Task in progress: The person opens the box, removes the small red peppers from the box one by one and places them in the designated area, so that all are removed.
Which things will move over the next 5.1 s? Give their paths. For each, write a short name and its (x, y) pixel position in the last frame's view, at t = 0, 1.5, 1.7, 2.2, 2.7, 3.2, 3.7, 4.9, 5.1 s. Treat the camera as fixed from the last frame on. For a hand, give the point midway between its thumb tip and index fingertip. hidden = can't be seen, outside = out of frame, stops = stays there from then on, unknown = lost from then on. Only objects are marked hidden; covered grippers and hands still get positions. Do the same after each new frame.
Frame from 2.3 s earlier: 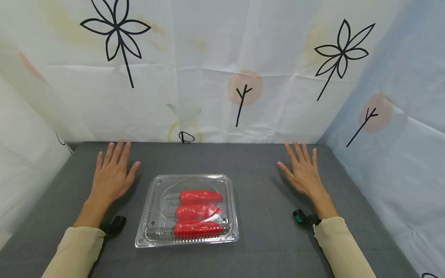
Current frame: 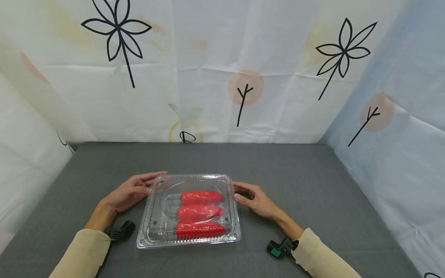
clear plastic clamshell box: (191, 211) (191, 193) (193, 195) (193, 195) (190, 196) (190, 195) (190, 198) (191, 188) (192, 188)
small red pepper: (201, 230) (201, 207) (204, 208) (204, 209) (201, 209) (202, 208) (203, 215) (201, 226) (202, 227)
small red pepper: (200, 212) (198, 193) (201, 194) (202, 194) (200, 195) (200, 194) (201, 199) (200, 210) (201, 211)
left hand: (157, 182) (155, 173) (157, 175) (158, 176) (157, 175) (156, 175) (158, 177) (161, 185) (161, 187)
right hand: (231, 191) (222, 198) (223, 196) (225, 193) (226, 193) (229, 193) (231, 188) (230, 149) (229, 148)

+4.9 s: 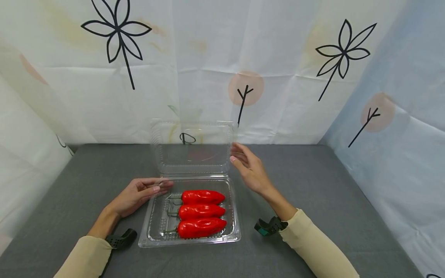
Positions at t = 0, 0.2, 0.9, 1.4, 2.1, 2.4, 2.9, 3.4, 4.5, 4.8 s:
clear plastic clamshell box: (192, 190) (192, 190) (192, 197) stops
right hand: (231, 150) (230, 150) (227, 159) (228, 164) (231, 163) (226, 168) (206, 198) (198, 227) (197, 235) (197, 235)

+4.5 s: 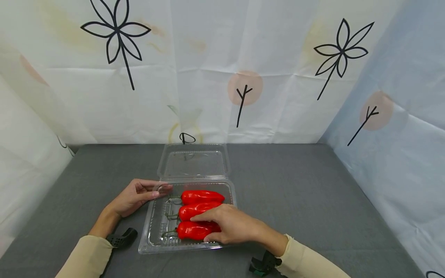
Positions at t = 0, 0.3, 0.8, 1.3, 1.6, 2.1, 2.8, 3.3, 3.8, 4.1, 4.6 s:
small red pepper: (200, 230) (199, 230) (200, 231) (198, 232) (198, 234) (198, 233) (198, 233) (200, 214) (227, 174) (242, 163) (255, 162)
right hand: (196, 234) (197, 233) (197, 234) (195, 232) (194, 236) (194, 232) (195, 234) (199, 213) (226, 175) (242, 162) (255, 160)

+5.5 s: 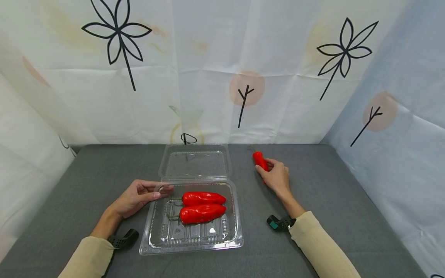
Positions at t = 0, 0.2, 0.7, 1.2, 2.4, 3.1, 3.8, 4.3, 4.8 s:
right hand: (261, 163) (260, 163) (259, 163) (258, 163) (256, 158) (240, 166) (219, 186) (204, 201) (196, 211)

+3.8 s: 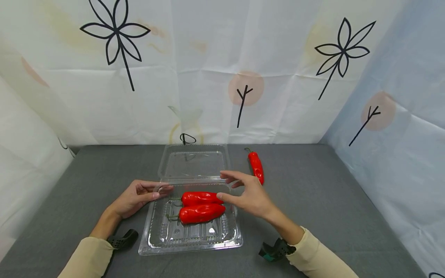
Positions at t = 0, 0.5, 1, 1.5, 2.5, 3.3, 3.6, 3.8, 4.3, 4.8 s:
small red pepper: (201, 213) (201, 213) (201, 213) (200, 215) (200, 221) (197, 211) (201, 204) (206, 195) (222, 175) (240, 169)
right hand: (218, 186) (203, 201) (196, 211) (195, 216) (196, 225) (194, 214) (198, 206) (203, 198) (220, 178) (239, 171)

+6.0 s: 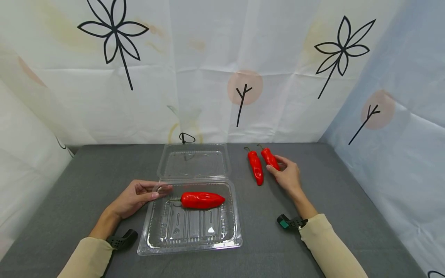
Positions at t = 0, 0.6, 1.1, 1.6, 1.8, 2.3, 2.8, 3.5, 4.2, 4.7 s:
right hand: (271, 162) (272, 162) (271, 162) (273, 160) (274, 158) (271, 155) (252, 159) (210, 181) (200, 194) (198, 200)

